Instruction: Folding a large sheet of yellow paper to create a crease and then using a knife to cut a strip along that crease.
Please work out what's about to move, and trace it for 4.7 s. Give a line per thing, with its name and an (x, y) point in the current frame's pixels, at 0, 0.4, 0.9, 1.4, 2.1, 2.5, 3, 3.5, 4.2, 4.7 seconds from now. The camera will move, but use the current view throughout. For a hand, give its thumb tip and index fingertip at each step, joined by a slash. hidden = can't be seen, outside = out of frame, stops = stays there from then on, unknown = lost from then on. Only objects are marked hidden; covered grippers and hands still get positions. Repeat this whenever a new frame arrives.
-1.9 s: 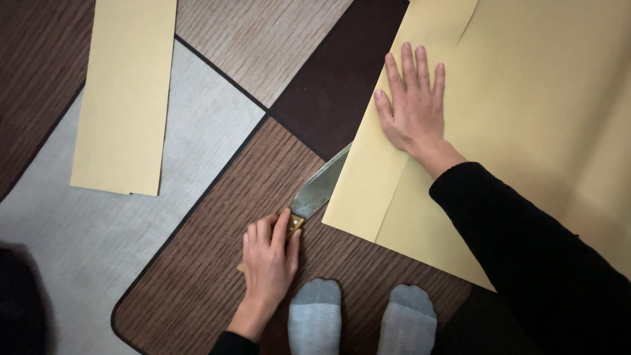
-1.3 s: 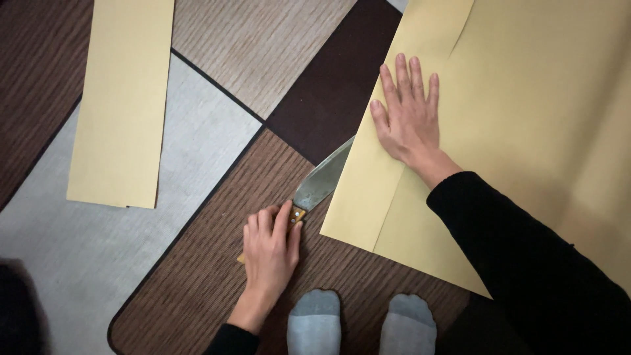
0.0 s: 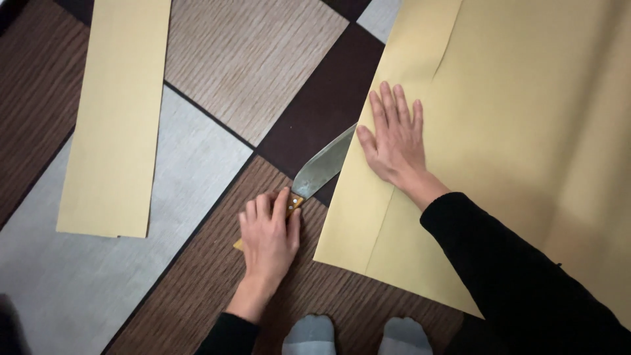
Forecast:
knife with wooden handle: (307, 183) (310, 177) (322, 162) (316, 175) (319, 161) (324, 145) (331, 127) (338, 107) (346, 82) (344, 79)
left hand: (298, 210)/(288, 189) (354, 208)/(356, 189) (321, 196)/(315, 166) (305, 204)/(291, 183) (309, 191)/(296, 170) (313, 176)/(300, 153) (319, 157)/(307, 135) (325, 135)/(313, 114) (331, 113)/(321, 91) (332, 111)/(321, 88)
right hand: (360, 128)/(373, 94) (386, 77)/(393, 44) (400, 43)/(413, 6) (395, 37)/outside (398, 33)/outside (400, 33)/outside (408, 25)/outside (410, 22)/outside outside outside

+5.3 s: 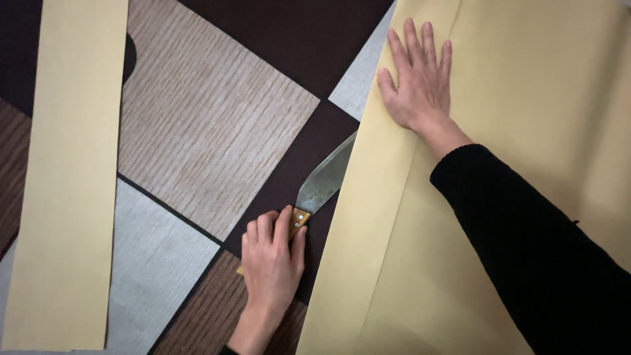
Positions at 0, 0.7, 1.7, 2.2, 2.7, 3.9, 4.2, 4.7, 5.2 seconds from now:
knife with wooden handle: (311, 196) (316, 175) (330, 136) (333, 125) (337, 105) (346, 49) (347, 38) (350, 21) (354, 3)
left hand: (301, 228)/(286, 206) (306, 207)/(291, 186) (318, 170)/(304, 150) (320, 159)/(307, 138) (325, 142)/(312, 124) (334, 93)/(319, 70) (335, 82)/(320, 61) (337, 68)/(323, 44) (340, 51)/(326, 28)
right hand: (382, 71)/(395, 31) (391, 64)/(398, 27) (395, 62)/(409, 22) (394, 61)/(413, 17) (393, 56)/(409, 17) (391, 55)/(412, 8) (390, 55)/(411, 8) (387, 55)/(409, 7) (385, 54)/(406, 10)

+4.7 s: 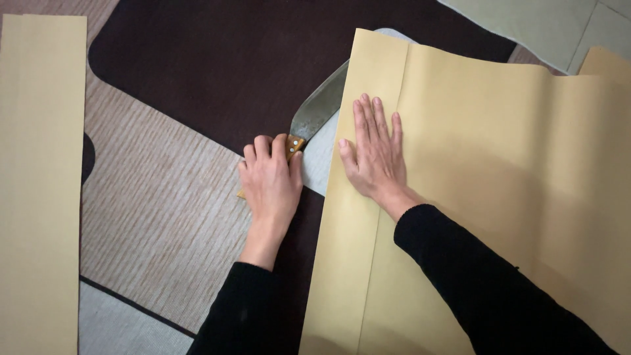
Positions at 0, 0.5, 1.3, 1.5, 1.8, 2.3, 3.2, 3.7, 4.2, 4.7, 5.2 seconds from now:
knife with wooden handle: (305, 124) (307, 108) (306, 100) (294, 141) (266, 255) (271, 300) stops
large yellow paper sheet: (483, 205) (483, 205) (483, 205) (483, 205) (483, 205) (483, 205) (483, 205) (483, 205) (483, 205) (483, 205) (468, 259)
yellow paper strip: hidden hidden (356, 221) (356, 221) (356, 221) (360, 257) (305, 284) (169, 317) (98, 293) (68, 310) (68, 310)
left hand: (300, 157)/(285, 139) (301, 142)/(286, 125) (304, 133)/(287, 116) (294, 175)/(277, 159) (261, 287)/(247, 269) outside outside outside outside outside outside
right hand: (343, 143)/(356, 103) (341, 143)/(355, 105) (345, 144)/(355, 109) (349, 146)/(357, 140) (356, 158)/(364, 163) (372, 236)/(378, 207) (341, 284)/(347, 243) (180, 305)/(190, 260) outside/(174, 349) outside/(303, 340) outside/(378, 343)

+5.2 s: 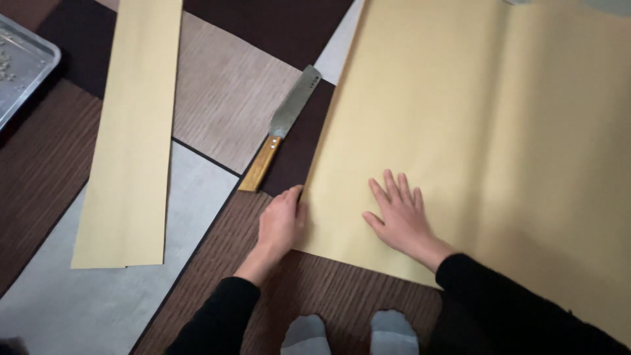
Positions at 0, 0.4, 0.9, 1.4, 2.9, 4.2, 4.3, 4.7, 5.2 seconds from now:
large yellow paper sheet: (473, 148) (482, 154) (486, 165) (480, 176) (476, 191) (478, 192) (479, 192) (479, 185) (481, 180)
left hand: (303, 208)/(301, 190) (334, 226)/(335, 191) (352, 230)/(359, 198) (342, 230)/(353, 199) (345, 242)/(355, 210) (346, 242)/(354, 209) (346, 243)/(354, 209) (345, 244)/(354, 210) (345, 247)/(351, 214)
right hand: (366, 213)/(372, 183) (370, 207)/(374, 179) (361, 196)/(371, 205) (366, 224)/(373, 226) (375, 230)/(386, 236) (377, 232)/(388, 236) (378, 232)/(388, 236) (375, 230)/(392, 236) (345, 225)/(340, 201)

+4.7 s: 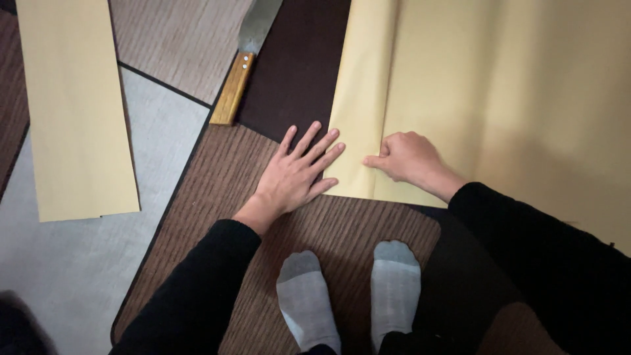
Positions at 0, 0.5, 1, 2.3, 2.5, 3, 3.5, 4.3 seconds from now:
large yellow paper sheet: (488, 99) (492, 91) (491, 86) (479, 81) (479, 82) (475, 81) (484, 73) (479, 68)
left hand: (337, 181)/(344, 143) (336, 184)/(341, 147) (336, 180)/(342, 143) (330, 160)/(334, 125) (313, 136)/(330, 107) (324, 197)/(338, 167) (320, 221)/(329, 194) (324, 173)/(327, 137)
right hand: (368, 162)/(388, 167) (335, 160)/(327, 134) (339, 142)/(329, 123) (338, 123)/(327, 101) (339, 121)/(326, 101) (340, 121)/(324, 101) (337, 125)/(322, 101) (330, 114)/(319, 92)

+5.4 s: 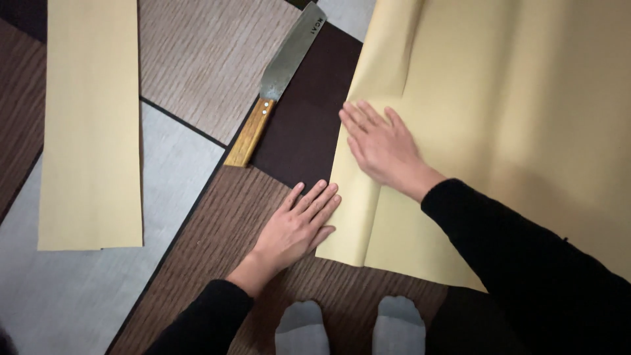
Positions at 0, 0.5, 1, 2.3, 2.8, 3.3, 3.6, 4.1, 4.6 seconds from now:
large yellow paper sheet: (493, 138) (494, 126) (493, 119) (500, 96) (503, 92) (509, 86) (516, 77) (523, 79) (516, 77)
left hand: (334, 229)/(340, 195) (338, 214)/(341, 189) (348, 145)/(350, 112) (351, 145)/(356, 109) (358, 118)/(360, 98) (366, 87)/(371, 58) (373, 92)/(381, 57) stops
right hand: (350, 141)/(341, 115) (351, 109)/(347, 88) (347, 113)/(342, 93) (352, 67)/(355, 37) (356, 29)/(361, 5) (355, 56)/(366, 27) (368, 37)/(377, 5) outside (358, 29)/outside

